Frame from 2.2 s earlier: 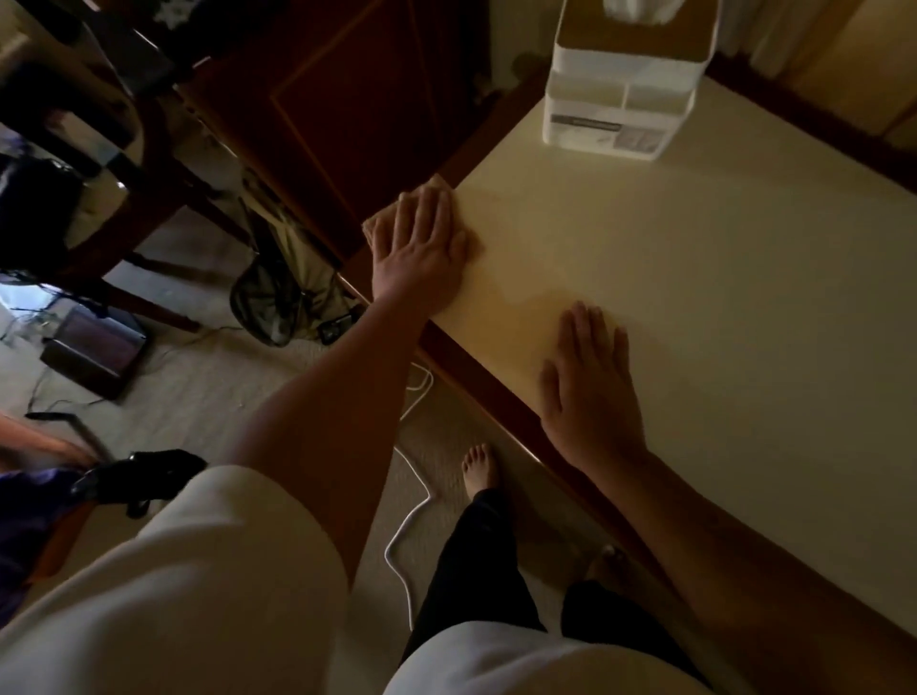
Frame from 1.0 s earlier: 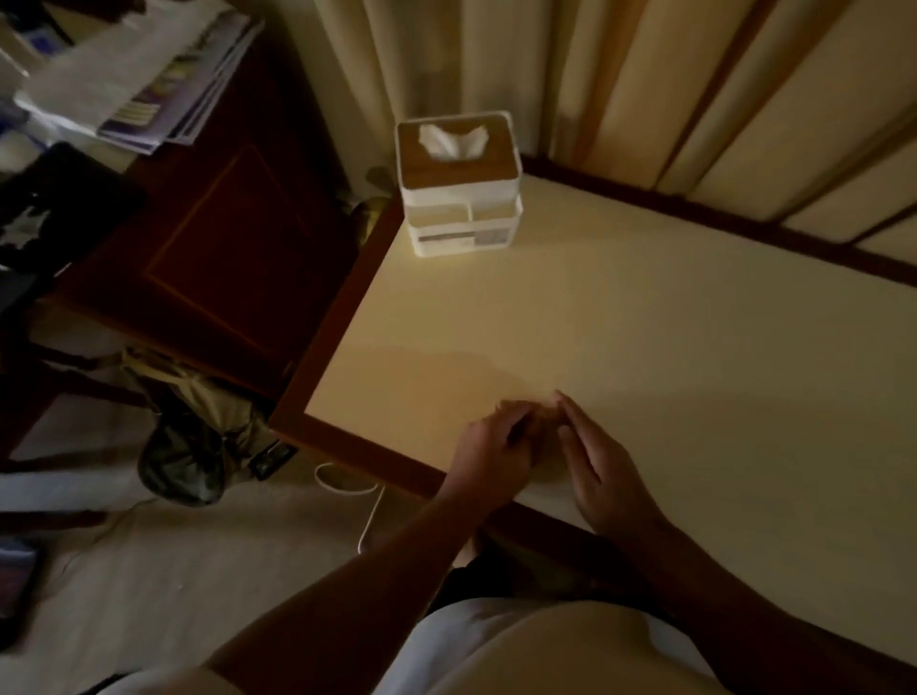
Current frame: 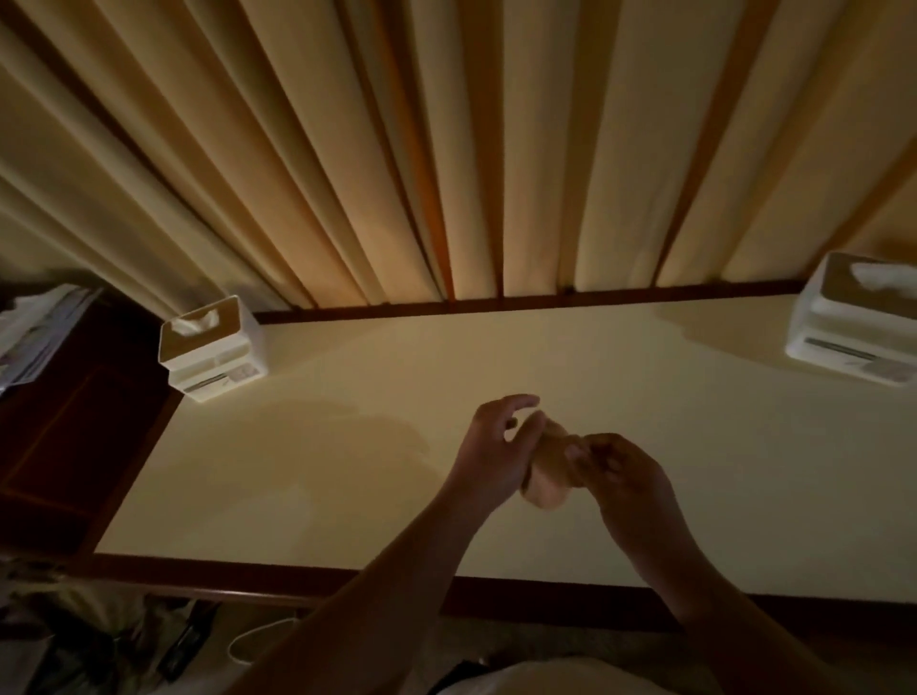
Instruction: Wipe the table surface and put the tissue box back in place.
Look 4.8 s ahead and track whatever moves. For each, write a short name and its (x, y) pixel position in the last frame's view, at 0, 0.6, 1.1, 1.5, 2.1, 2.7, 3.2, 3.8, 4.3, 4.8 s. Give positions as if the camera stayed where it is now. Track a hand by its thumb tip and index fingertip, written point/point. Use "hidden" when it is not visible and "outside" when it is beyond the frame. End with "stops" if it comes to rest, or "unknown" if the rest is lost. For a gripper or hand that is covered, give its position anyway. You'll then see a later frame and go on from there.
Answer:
small orange-brown cloth: (547, 463) (593, 476) (601, 485) (607, 522) (625, 507) (607, 494) (588, 515) (570, 382) (551, 523) (546, 497)
left hand: (540, 409)/(543, 399) (598, 448)/(603, 454) (599, 442)/(602, 450) (606, 424)/(606, 421) (591, 403)/(596, 406) (524, 349)/(550, 369) (521, 449)/(534, 453) (450, 347)/(465, 351) (455, 583)/(456, 591) (462, 462)/(457, 472)
right hand: (574, 451)/(573, 453) (617, 457)/(612, 444) (647, 469)/(645, 452) (620, 453)/(611, 434) (618, 420)/(612, 413) (641, 454)/(629, 467) (664, 465)/(659, 476) (694, 388)/(701, 367) (633, 603)/(623, 592) (628, 466)/(620, 465)

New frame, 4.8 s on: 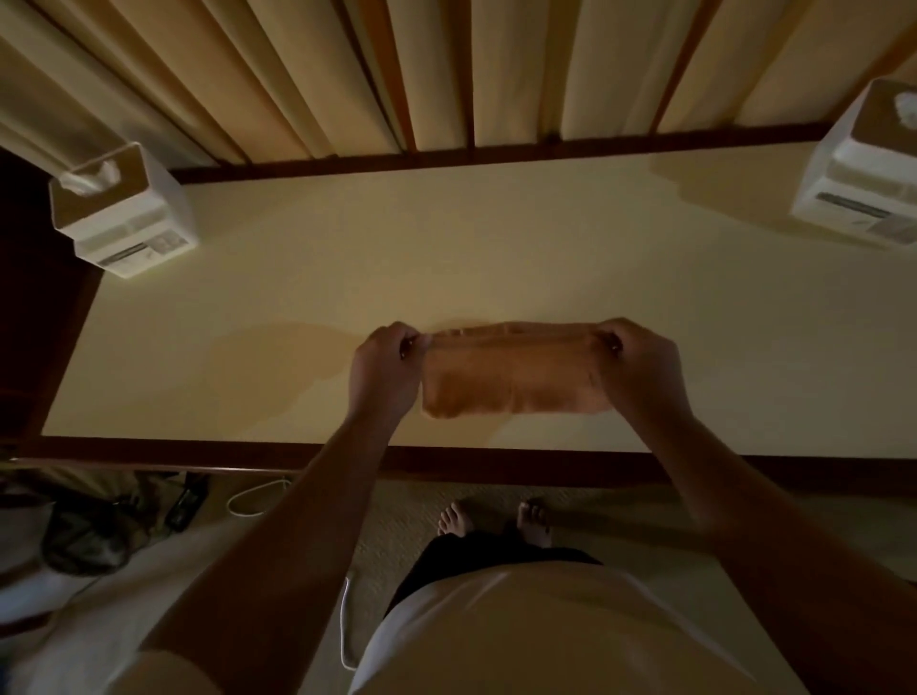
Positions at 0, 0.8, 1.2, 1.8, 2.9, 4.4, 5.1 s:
small orange-brown cloth: (512, 371) (530, 361) (517, 387) (499, 381) (467, 358) (463, 354) (442, 381)
left hand: (423, 336)/(418, 348) (532, 334)/(533, 330) (581, 372)/(609, 376) (567, 348)/(575, 352) (442, 325)/(451, 321) (488, 379)/(489, 329) (476, 388)/(456, 345)
right hand: (601, 337)/(593, 337) (594, 372)/(620, 373) (595, 381)/(603, 404) (565, 370)/(574, 373) (430, 398)/(435, 393) (494, 380)/(507, 337) (524, 413)/(534, 367)

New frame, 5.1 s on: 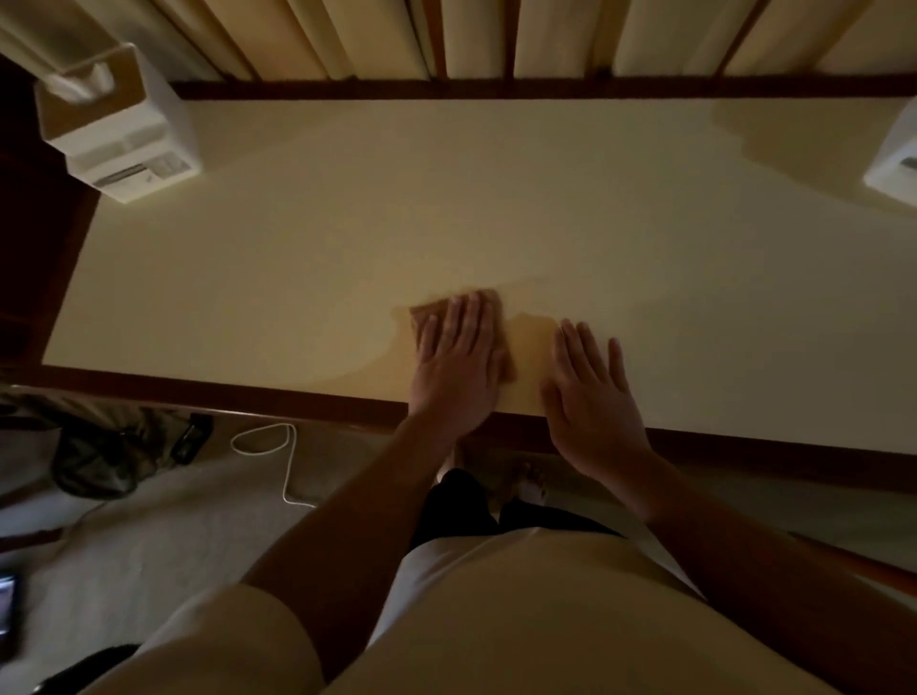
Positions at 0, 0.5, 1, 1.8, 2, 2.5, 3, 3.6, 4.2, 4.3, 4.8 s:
small orange-brown cloth: (461, 338) (431, 385) (361, 397) (253, 340) (216, 351) (158, 352) (150, 364) (137, 365) (288, 371) (314, 372) (440, 392)
left hand: (497, 348)/(479, 301) (462, 399)/(452, 350) (392, 411)/(383, 364) (279, 350)/(278, 307) (237, 365)/(242, 322) (182, 363)/(182, 320) (173, 370)/(170, 327) (154, 380)/(163, 336) (300, 403)/(320, 358) (326, 405)/(347, 362) (461, 426)/(478, 378)
right hand: (547, 379)/(561, 332) (496, 411)/(505, 366) (449, 415)/(463, 368) (304, 381)/(324, 338) (292, 378)/(312, 337) (290, 377)/(311, 334) (215, 380)/(231, 334) (207, 388)/(229, 342) (353, 393)/(381, 357) (374, 402)/(403, 367) (507, 442)/(537, 404)

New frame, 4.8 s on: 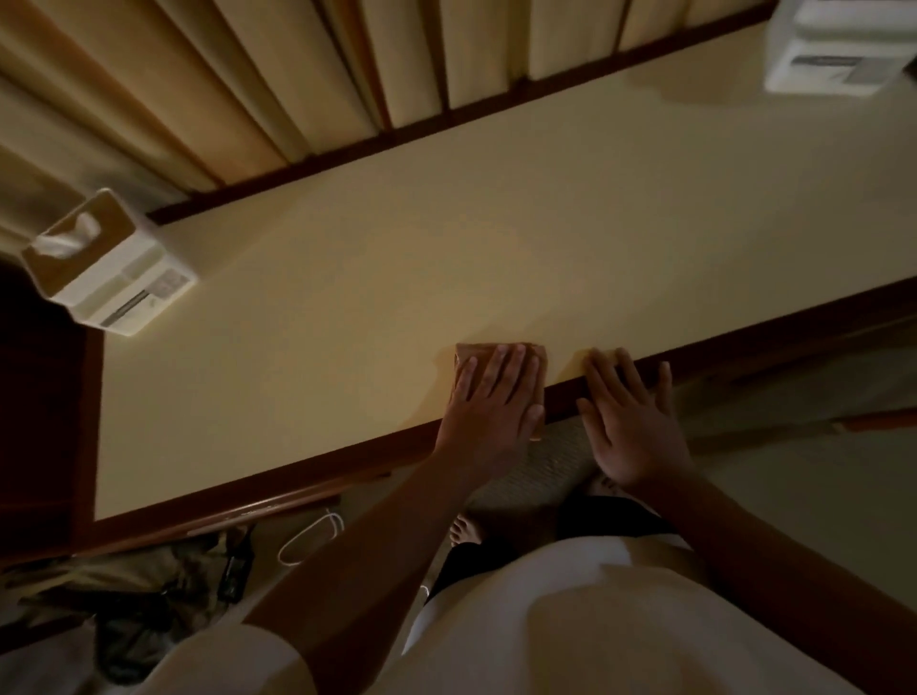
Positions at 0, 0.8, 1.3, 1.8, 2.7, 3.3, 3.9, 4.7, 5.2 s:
small orange-brown cloth: (500, 387) (685, 318) (742, 283) (866, 243) outside (870, 178) (840, 147) (654, 189) (651, 172)
left hand: (535, 408)/(528, 361) (726, 343)/(721, 297) (785, 310)/(784, 270) (909, 270)/(909, 230) outside (908, 197)/(899, 160) (882, 157)/(864, 122) (693, 192)/(659, 166) (681, 190)/(673, 160)
right hand: (583, 402)/(591, 362) (761, 345)/(763, 312) (816, 296)/(820, 269) outside outside outside outside (808, 191)/(796, 157) (722, 185)/(720, 158)

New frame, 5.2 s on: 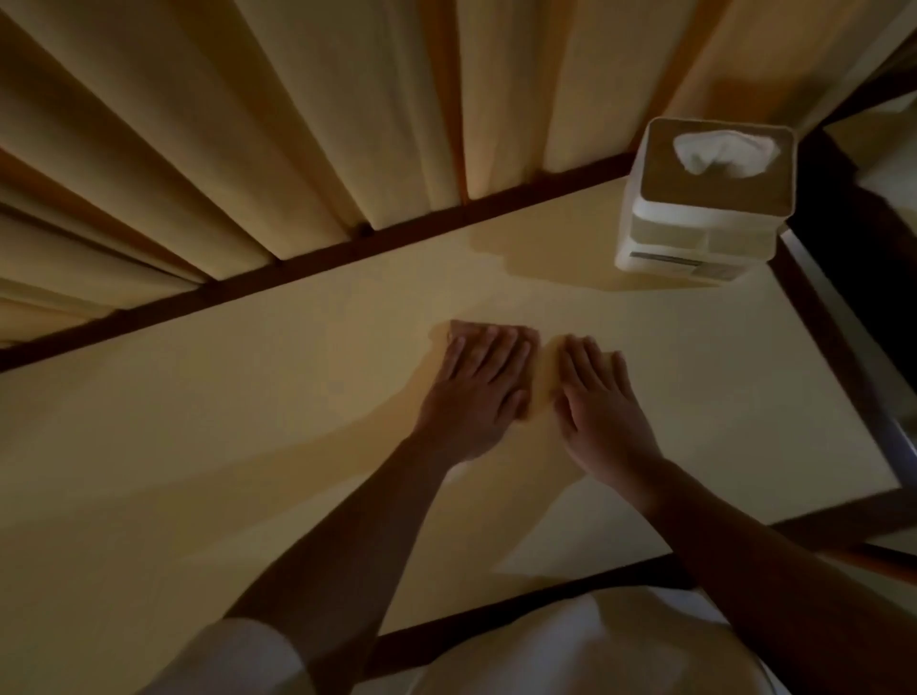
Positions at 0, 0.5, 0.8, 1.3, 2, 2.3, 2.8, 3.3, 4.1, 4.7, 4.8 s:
small orange-brown cloth: (490, 365) (484, 323) (494, 343) (500, 332) (517, 289) (503, 298) (521, 381) (662, 384) (771, 433) (610, 524) (573, 536)
left hand: (517, 394)/(518, 348) (519, 340)/(511, 296) (523, 370)/(522, 327) (533, 353)/(528, 311) (550, 313)/(547, 268) (539, 319)/(536, 273) (549, 414)/(556, 367) (698, 418)/(697, 369) (810, 479)/(811, 408) (600, 536)/(591, 477) (565, 549)/(552, 491)
right hand: (561, 394)/(569, 349) (561, 395)/(573, 346) (561, 393)/(573, 346) (561, 394)/(573, 347) (573, 386)/(584, 342) (572, 390)/(584, 345) (647, 424)/(662, 376) (779, 452)/(792, 401) (837, 506)/(832, 447) (659, 576)/(642, 498) (619, 583)/(606, 506)

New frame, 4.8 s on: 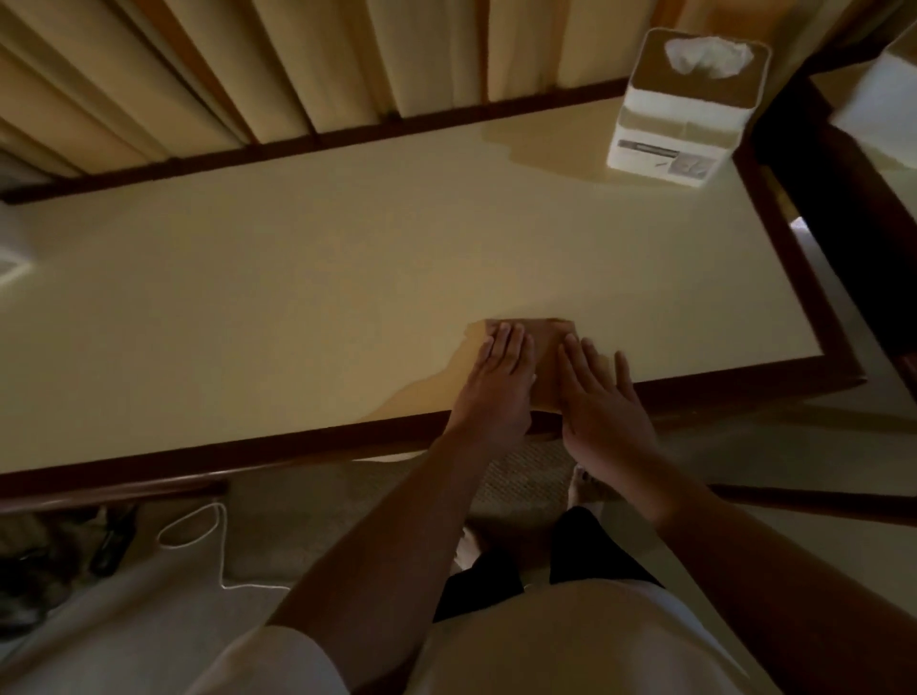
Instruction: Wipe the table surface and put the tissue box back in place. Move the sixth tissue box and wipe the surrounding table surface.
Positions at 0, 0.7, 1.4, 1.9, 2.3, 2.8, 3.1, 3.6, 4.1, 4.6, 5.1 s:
small orange-brown cloth: (534, 364) (396, 378) (371, 343) (290, 367) (207, 390) (133, 405) (95, 406) (65, 391) outside outside outside
left hand: (526, 373)/(522, 326) (388, 388)/(380, 343) (362, 357)/(356, 312) (280, 384)/(280, 335) (194, 401)/(196, 358) (124, 419)/(111, 373) (72, 415)/(65, 380) (53, 408)/(40, 368) outside outside outside
right hand: (568, 404)/(566, 343) (427, 414)/(421, 352) (402, 371)/(391, 318) (316, 404)/(310, 344) (236, 424)/(228, 366) (165, 437)/(152, 380) (147, 440)/(122, 388) (101, 405)/(93, 374) (13, 372)/(11, 350) outside outside

